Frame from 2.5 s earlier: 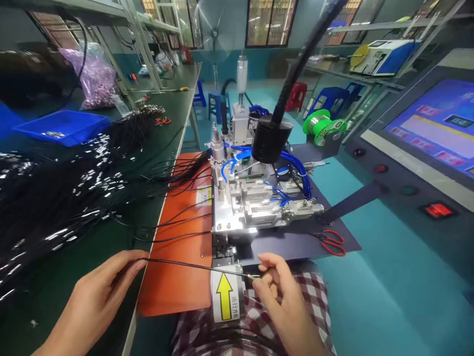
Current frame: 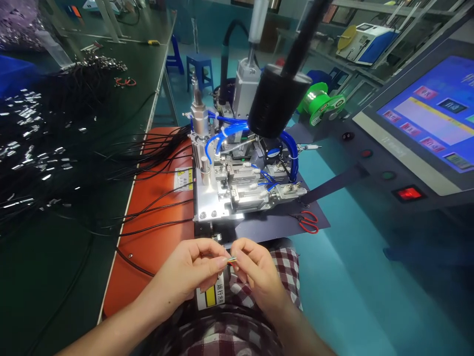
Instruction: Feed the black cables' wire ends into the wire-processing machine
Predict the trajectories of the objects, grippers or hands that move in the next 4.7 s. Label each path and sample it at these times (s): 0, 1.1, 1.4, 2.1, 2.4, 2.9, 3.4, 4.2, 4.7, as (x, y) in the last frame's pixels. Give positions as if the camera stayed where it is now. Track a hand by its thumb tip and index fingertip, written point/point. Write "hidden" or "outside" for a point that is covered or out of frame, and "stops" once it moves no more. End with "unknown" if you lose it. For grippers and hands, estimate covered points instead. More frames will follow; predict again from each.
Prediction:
left hand: (233, 257)/(228, 265) (222, 252)/(226, 260) (207, 244)/(216, 246) (203, 247)/(219, 240) (203, 249)/(219, 238) (203, 248)/(217, 239) (204, 246)/(213, 243) stops
right hand: (234, 249)/(236, 263) (227, 247)/(230, 257) (226, 234)/(229, 243) (224, 233)/(226, 241) (223, 233)/(226, 241) (227, 232)/(227, 241) (224, 241)/(226, 251) (229, 234)/(231, 244) (225, 234)/(227, 245)

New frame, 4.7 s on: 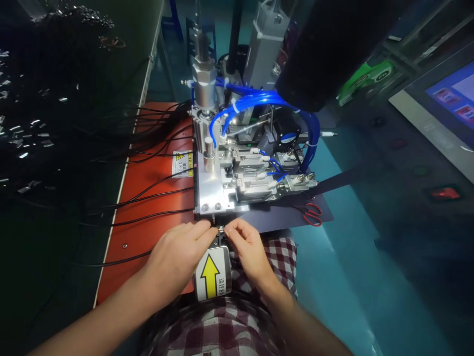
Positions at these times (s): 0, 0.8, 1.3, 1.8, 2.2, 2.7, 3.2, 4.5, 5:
black cable: (130, 259) (129, 260) (129, 259) (132, 259) (133, 264) (134, 264) (135, 263) (125, 240) (148, 223)
left hand: (205, 236)/(215, 236) (202, 238)/(214, 235) (201, 241)/(215, 235) (201, 242)/(215, 236) (193, 250)/(211, 236) (200, 252)/(215, 238) (205, 248)/(217, 242) (174, 272)/(176, 239) (109, 265)/(119, 254)
right hand: (226, 226)/(229, 238) (225, 225)/(225, 232) (228, 224)/(225, 230) (228, 221)/(227, 231) (222, 223)/(225, 233) (221, 224)/(225, 234) (225, 224)/(227, 235) (238, 230)/(239, 242) (250, 240)/(250, 248)

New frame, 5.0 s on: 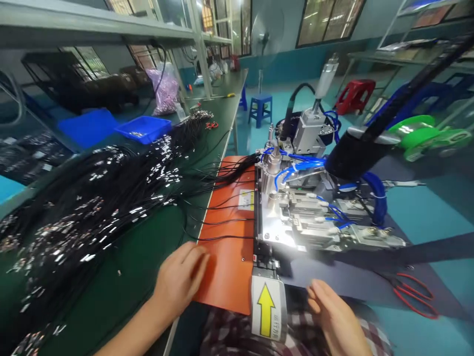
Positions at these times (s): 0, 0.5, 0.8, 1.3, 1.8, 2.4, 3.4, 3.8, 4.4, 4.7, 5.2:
black cable: hidden hidden (164, 252) (220, 247) (239, 278) (235, 256) (226, 259) stops
left hand: (206, 254)/(209, 250) (157, 254)/(158, 253) (170, 242)/(182, 242) (207, 242)/(206, 239) (228, 275)/(231, 261) (305, 286)/(315, 274) (296, 278)/(299, 267) (295, 269)/(289, 279) (299, 278)/(295, 285) (299, 277)/(295, 283) (303, 281)/(296, 283)
right hand: (311, 280)/(311, 292) (319, 277)/(321, 296) (302, 282)/(302, 300) (230, 320)/(225, 288) (268, 296)/(272, 294) (328, 292)/(318, 283) (302, 279)/(301, 286) (293, 283)/(295, 292) (307, 278)/(307, 287) (302, 283)/(306, 292) (305, 288)/(305, 298)

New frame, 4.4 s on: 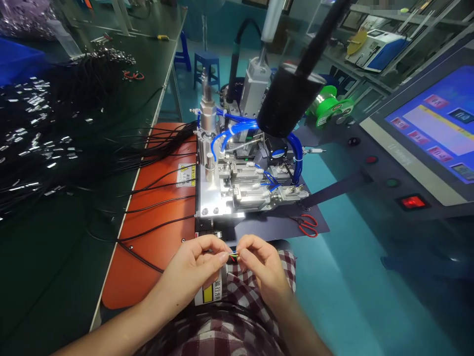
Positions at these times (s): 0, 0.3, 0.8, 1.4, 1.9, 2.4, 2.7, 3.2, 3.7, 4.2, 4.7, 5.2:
black cable: (144, 261) (146, 260) (147, 262) (146, 263) (146, 263) (146, 264) (146, 264) (144, 264) (142, 269) (131, 264) stops
left hand: (233, 252)/(230, 259) (233, 251)/(231, 256) (236, 254)/(231, 256) (237, 258)/(234, 260) (236, 258)/(231, 263) (234, 252)/(228, 259) (235, 255)/(229, 262) (232, 252)/(225, 262) (224, 261)/(234, 267) (199, 243)/(215, 237) stops
right hand: (240, 248)/(240, 257) (236, 255)/(239, 262) (239, 258)/(239, 268) (241, 253)/(242, 265) (239, 256)/(241, 266) (235, 254)/(235, 259) (236, 253)/(238, 263) (234, 252)/(232, 256) (232, 252)/(236, 262) (224, 231)/(227, 239) stops

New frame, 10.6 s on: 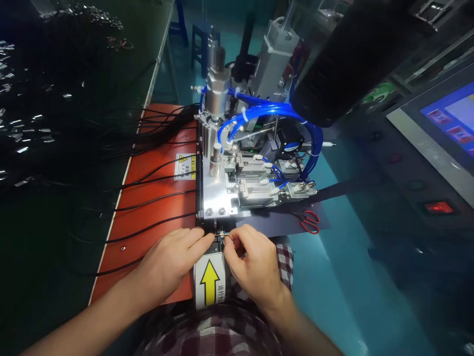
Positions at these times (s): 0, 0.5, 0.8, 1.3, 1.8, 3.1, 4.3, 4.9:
black cable: (120, 268) (117, 270) (118, 270) (118, 269) (122, 267) (132, 274) (32, 282) (127, 246)
left hand: (202, 246)/(215, 238) (202, 247)/(215, 238) (201, 246)/(215, 239) (200, 247)/(217, 240) (198, 243)/(216, 239) (201, 249)/(219, 239) (144, 256)/(159, 229) outside/(57, 242)
right hand: (230, 238)/(229, 248) (223, 228)/(224, 235) (228, 229)/(227, 236) (228, 228)/(228, 236) (226, 227)/(227, 236) (226, 228)/(226, 238) (245, 245)/(244, 257) (231, 270)/(230, 274)

